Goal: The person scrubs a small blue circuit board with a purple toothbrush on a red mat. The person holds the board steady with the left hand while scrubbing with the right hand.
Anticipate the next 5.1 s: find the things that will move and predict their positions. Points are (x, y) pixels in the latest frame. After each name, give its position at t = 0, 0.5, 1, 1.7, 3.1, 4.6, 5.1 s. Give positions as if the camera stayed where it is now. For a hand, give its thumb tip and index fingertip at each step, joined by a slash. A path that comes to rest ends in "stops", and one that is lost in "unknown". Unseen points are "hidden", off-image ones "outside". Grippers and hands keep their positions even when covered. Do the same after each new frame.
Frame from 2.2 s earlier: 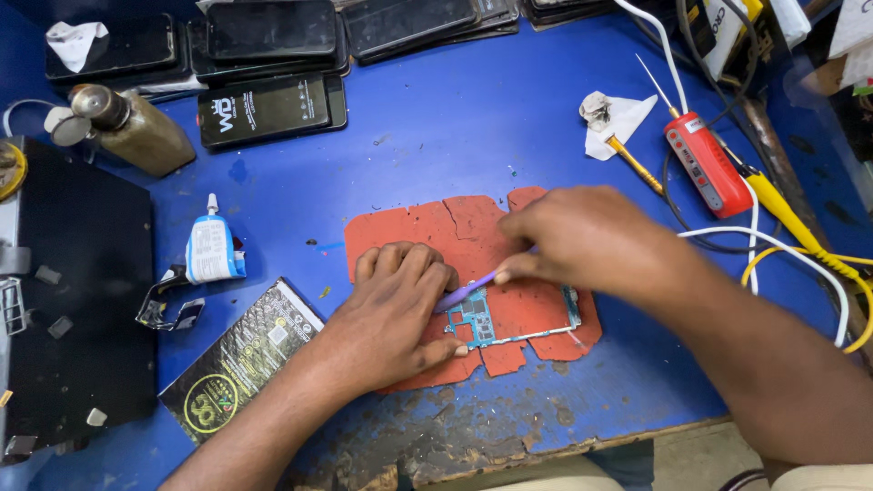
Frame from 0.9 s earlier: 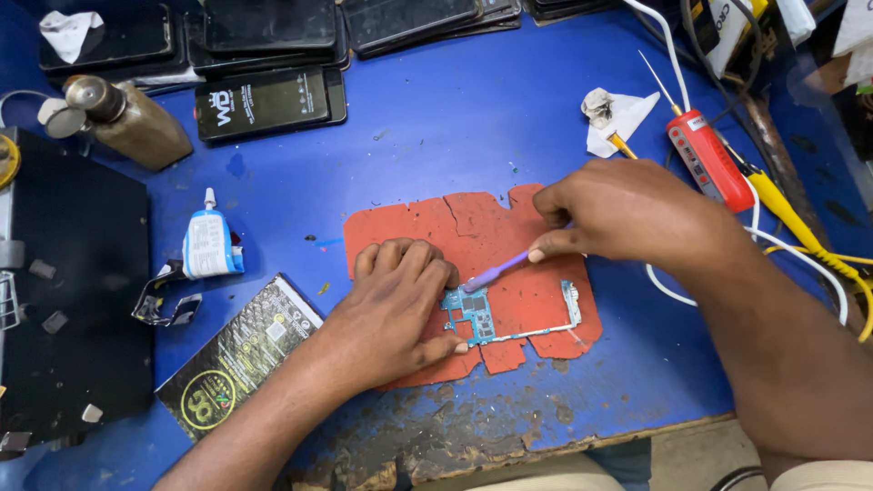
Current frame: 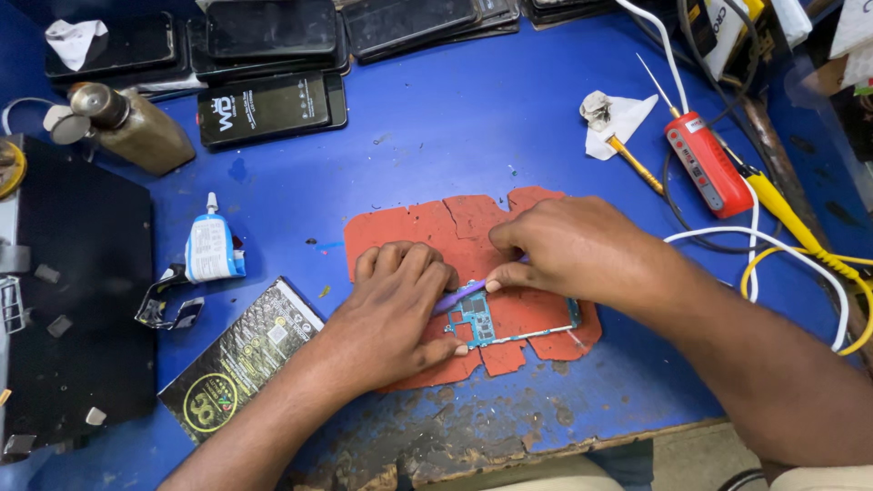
purple toothbrush: (482, 285) (511, 266) (501, 273) (501, 270) (501, 254) (500, 253) (481, 305)
left hand: (461, 353)/(451, 281) (458, 355)/(448, 283) (460, 355)/(446, 283) (460, 353)/(447, 283) (455, 351)/(462, 281) (443, 346)/(460, 281) (446, 346)/(458, 282)
right hand: (497, 280)/(525, 253) (507, 276)/(527, 238) (505, 278)/(532, 244) (496, 280)/(507, 238) (502, 257)/(518, 225) (504, 256)/(506, 238) (489, 289)/(492, 270)

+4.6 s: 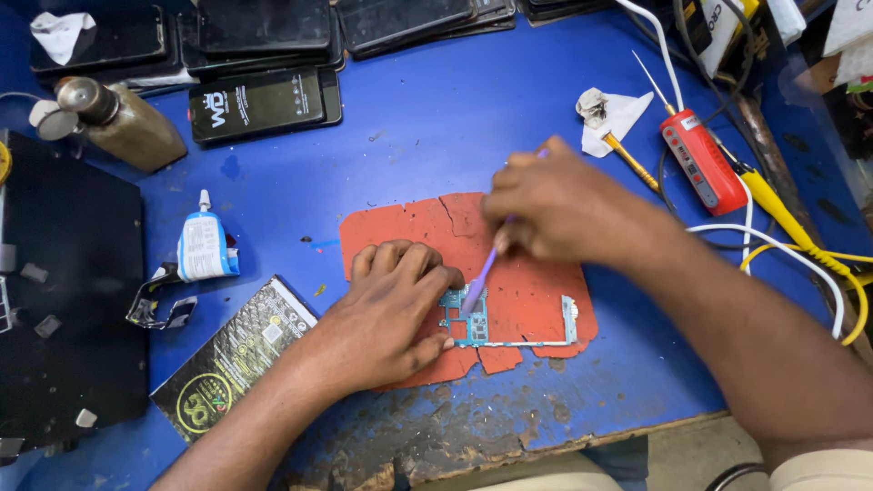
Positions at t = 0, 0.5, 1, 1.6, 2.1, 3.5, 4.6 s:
purple toothbrush: (495, 251) (476, 302) (493, 259) (480, 277) (503, 248) (506, 273) (496, 282)
left hand: (439, 345)/(456, 279) (441, 345)/(453, 281) (440, 345)/(455, 280) (445, 348)/(455, 281) (441, 348)/(453, 282) (447, 350)/(446, 284) (456, 352)/(440, 285)
right hand: (499, 254)/(501, 236) (484, 287)/(488, 267) (494, 268)/(498, 251) (498, 261)/(502, 242) (508, 255)/(515, 234) (520, 281)/(549, 250) (521, 286)/(525, 264)

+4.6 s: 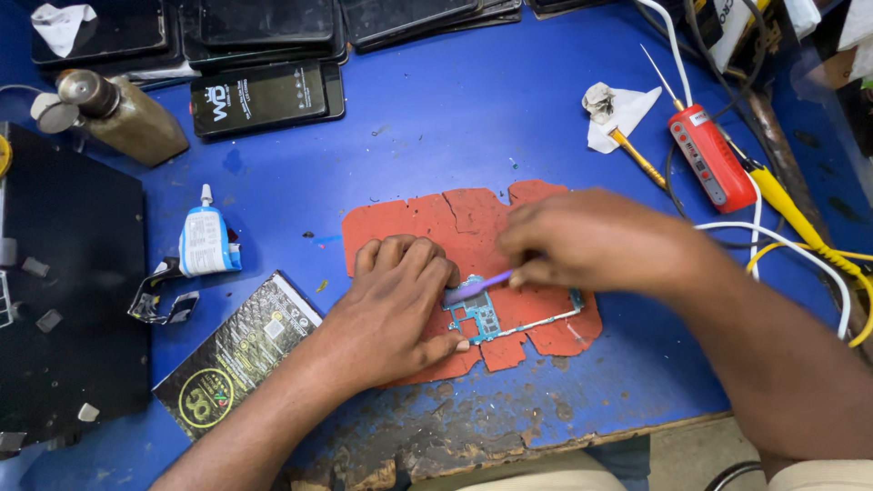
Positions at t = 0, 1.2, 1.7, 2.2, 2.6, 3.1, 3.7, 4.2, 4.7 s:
purple toothbrush: (505, 277) (501, 282) (531, 263) (492, 288) (496, 290) (523, 267) (486, 289) (525, 278) (503, 280)
right hand: (530, 281)/(534, 259) (525, 288)/(536, 264) (529, 282)/(549, 257) (515, 290)/(518, 267) (515, 294)/(522, 268) (531, 284)/(543, 261) (509, 295)/(515, 272) (526, 296)/(542, 276) (515, 291)/(526, 266)

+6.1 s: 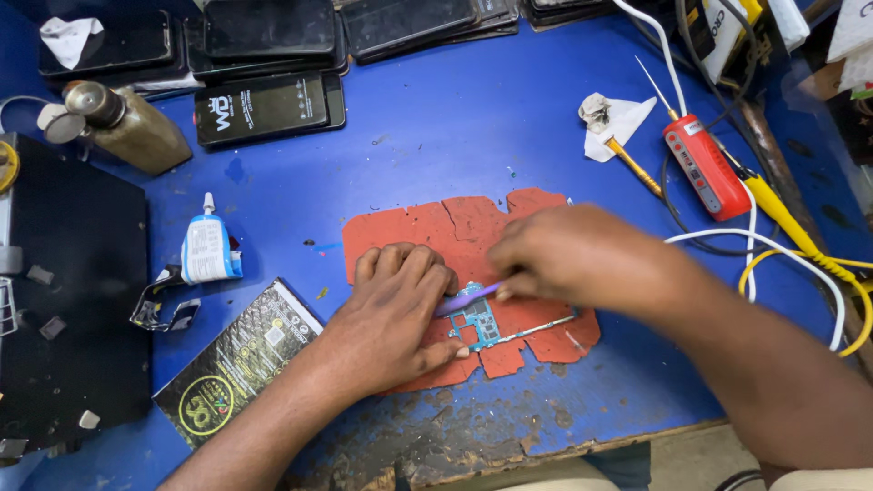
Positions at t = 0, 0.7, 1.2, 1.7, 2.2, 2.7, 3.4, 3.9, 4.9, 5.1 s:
purple toothbrush: (494, 288) (487, 289) (511, 281) (496, 283) (493, 291) (518, 276) (510, 282) (487, 295) (507, 262) (496, 290)
right hand: (511, 297)/(517, 274) (503, 297)/(500, 275) (516, 300)/(521, 277) (502, 297)/(512, 275) (505, 302)/(508, 281) (518, 300)/(538, 269) (508, 303)/(522, 276) (503, 307)/(506, 283) (517, 259)/(521, 234) (510, 281)/(507, 261)

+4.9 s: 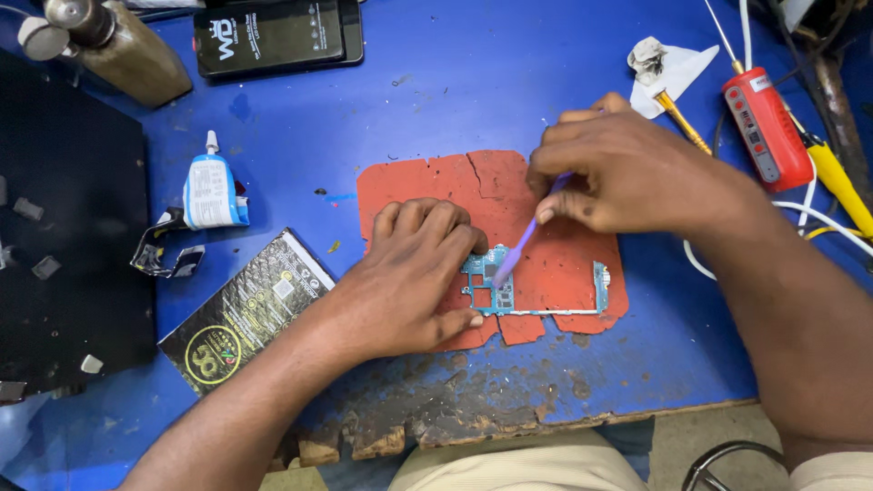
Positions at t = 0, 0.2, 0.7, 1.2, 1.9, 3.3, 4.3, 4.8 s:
purple toothbrush: (532, 226) (518, 256) (518, 246) (514, 249) (515, 263) (507, 252) (502, 250) (498, 253)
right hand: (543, 224)/(549, 197) (533, 247)/(532, 226) (519, 242)/(522, 216) (522, 241)/(528, 220) (520, 265)/(530, 234) (521, 242)/(537, 209) (514, 245)/(543, 208) (518, 250)/(544, 217)

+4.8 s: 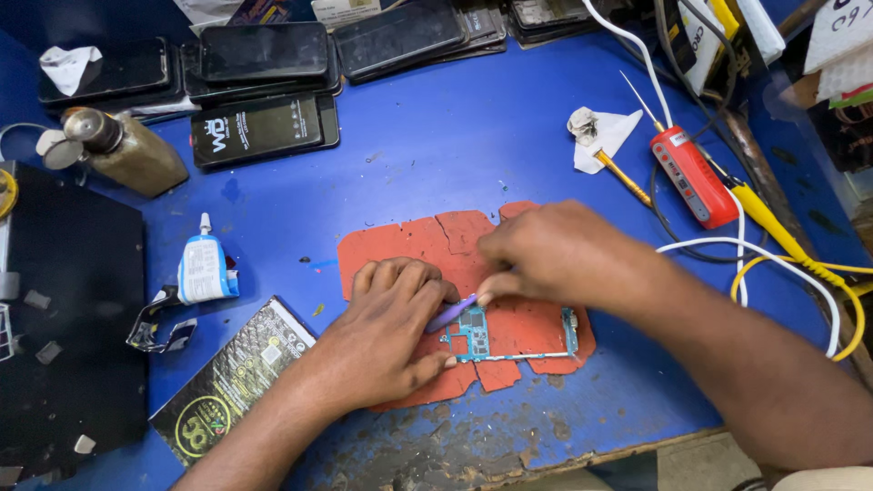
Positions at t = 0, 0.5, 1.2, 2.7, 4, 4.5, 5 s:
purple toothbrush: (472, 300) (494, 282) (492, 283) (483, 292) (507, 282) (474, 300) (500, 293)
right hand: (490, 296)/(510, 265) (501, 292)/(526, 260) (501, 295)/(519, 269) (495, 297)/(514, 268) (510, 296)/(537, 265) (497, 299)/(513, 273) (503, 309)/(516, 281)

